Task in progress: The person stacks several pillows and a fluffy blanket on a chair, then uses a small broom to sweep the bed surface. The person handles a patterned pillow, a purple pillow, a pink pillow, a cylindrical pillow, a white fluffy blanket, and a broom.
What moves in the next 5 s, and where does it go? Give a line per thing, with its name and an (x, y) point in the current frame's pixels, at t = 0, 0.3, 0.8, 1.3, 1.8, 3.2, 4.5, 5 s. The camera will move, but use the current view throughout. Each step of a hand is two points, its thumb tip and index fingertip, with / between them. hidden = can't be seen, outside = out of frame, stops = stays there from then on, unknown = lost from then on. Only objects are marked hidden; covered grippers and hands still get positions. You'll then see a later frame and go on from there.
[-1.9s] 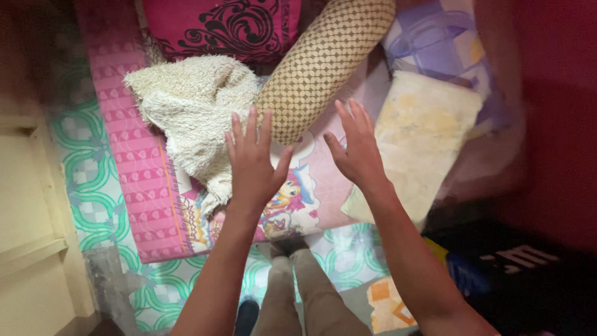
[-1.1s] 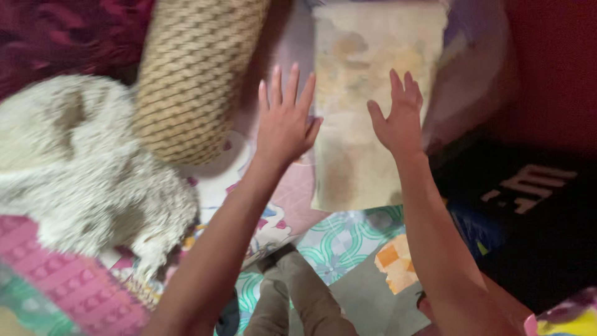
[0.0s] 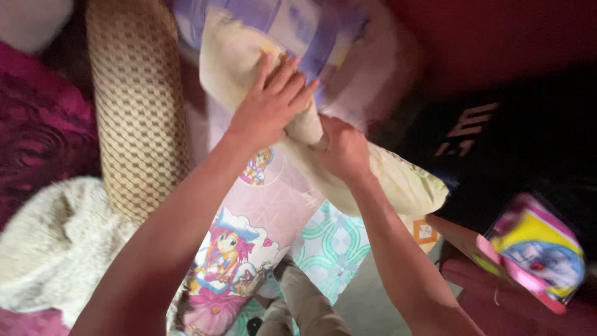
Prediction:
cream patterned pillow: (312, 135) (411, 224) hidden hidden outside outside stops
purple checked pillow: (289, 33) (289, 33) (289, 33) (289, 33) (289, 33) (289, 33) (289, 33) (279, 43)
left hand: (281, 115)/(316, 80) (373, 192)/(403, 170) unknown
right hand: (313, 147)/(312, 117) (411, 242)/(435, 200) unknown

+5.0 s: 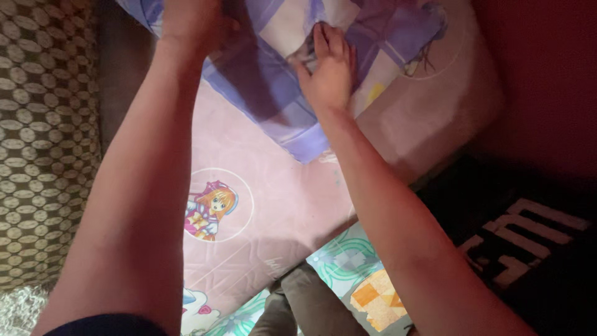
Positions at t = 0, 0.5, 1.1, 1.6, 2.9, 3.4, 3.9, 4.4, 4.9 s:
purple checked pillow: (285, 51) (284, 30) (325, 123) (319, 120) hidden hidden hidden hidden hidden
right hand: (296, 62)/(318, 27) (315, 40)/(317, 38) (377, 155)/(381, 151) (352, 146)/(357, 141) unknown

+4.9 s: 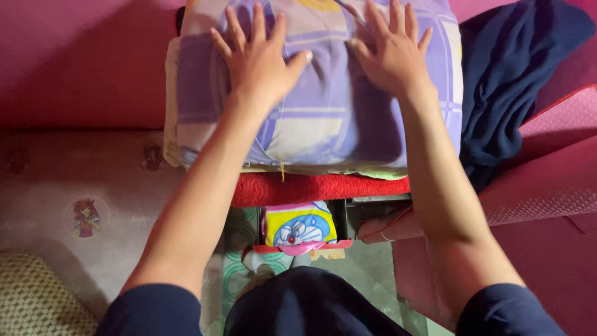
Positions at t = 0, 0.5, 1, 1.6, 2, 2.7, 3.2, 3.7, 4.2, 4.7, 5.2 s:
purple checked pillow: (322, 84) (317, 78) (310, 121) (310, 121) hidden hidden hidden hidden hidden hidden hidden
left hand: (311, 59)/(280, 17) (317, 84)/(293, 41) (164, 218)/(98, 202) outside outside outside outside outside outside outside outside
right hand: (347, 48)/(364, 8) (332, 69)/(354, 30) (180, 211)/(159, 168) outside outside outside outside outside outside outside outside

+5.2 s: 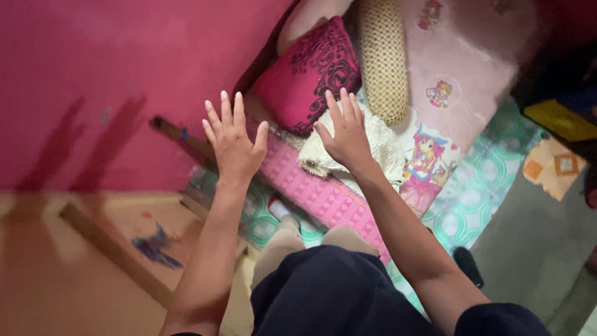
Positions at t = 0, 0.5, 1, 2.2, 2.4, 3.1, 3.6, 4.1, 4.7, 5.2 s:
pink pillow with black swirls: (308, 77) (308, 77) (308, 77) (313, 68) (311, 72) (404, 132) (506, 191) outside outside outside
left hand: (266, 124)/(236, 93) (272, 77)/(252, 39) (295, 68)/(283, 42) (284, 77)/(284, 72) (288, 72)/(285, 63) (380, 96)/(389, 93) (575, 187)/(585, 189) outside outside outside
right hand: (317, 126)/(329, 92) (333, 97)/(354, 68) (331, 61)/(346, 40) (314, 76)/(320, 77) (320, 78)/(325, 83) (436, 124)/(434, 124) (528, 226)/(590, 206) outside outside outside

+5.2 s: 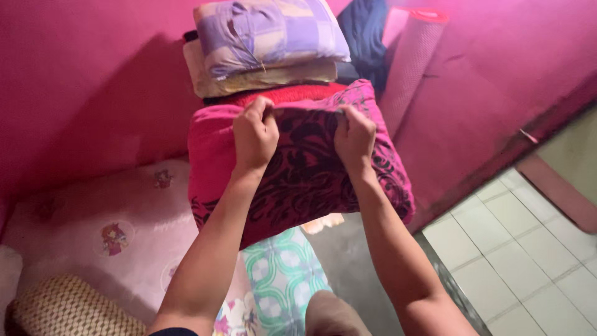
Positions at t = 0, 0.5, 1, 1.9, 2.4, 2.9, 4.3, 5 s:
pink pillow with black swirls: (300, 163) (292, 42) (275, 3) outside outside outside hidden hidden
left hand: (269, 110)/(271, 107) outside outside unknown
right hand: (342, 112)/(339, 108) outside outside unknown

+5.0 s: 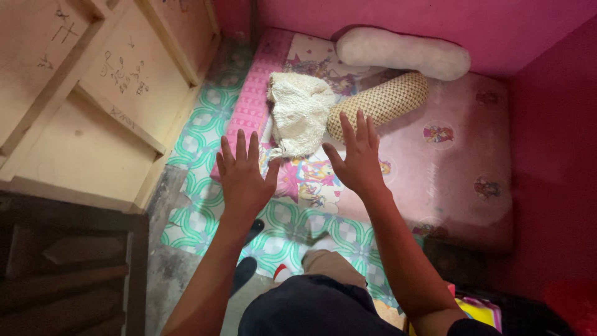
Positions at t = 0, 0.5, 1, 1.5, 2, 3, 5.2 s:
brown patterned cylindrical pillow: (381, 105) (381, 105) (381, 105) (381, 105) (381, 105) (395, 105) outside
left hand: (279, 161)/(254, 132) (337, 100)/(320, 71) (353, 74)/(341, 48) (363, 82)/(356, 60) (360, 116)/(352, 98) (380, 92)/(379, 91) unknown
right hand: (326, 148)/(344, 115) (376, 96)/(395, 68) (394, 77)/(414, 53) (401, 90)/(418, 74) (393, 117)/(396, 102) (421, 115)/(420, 111) unknown

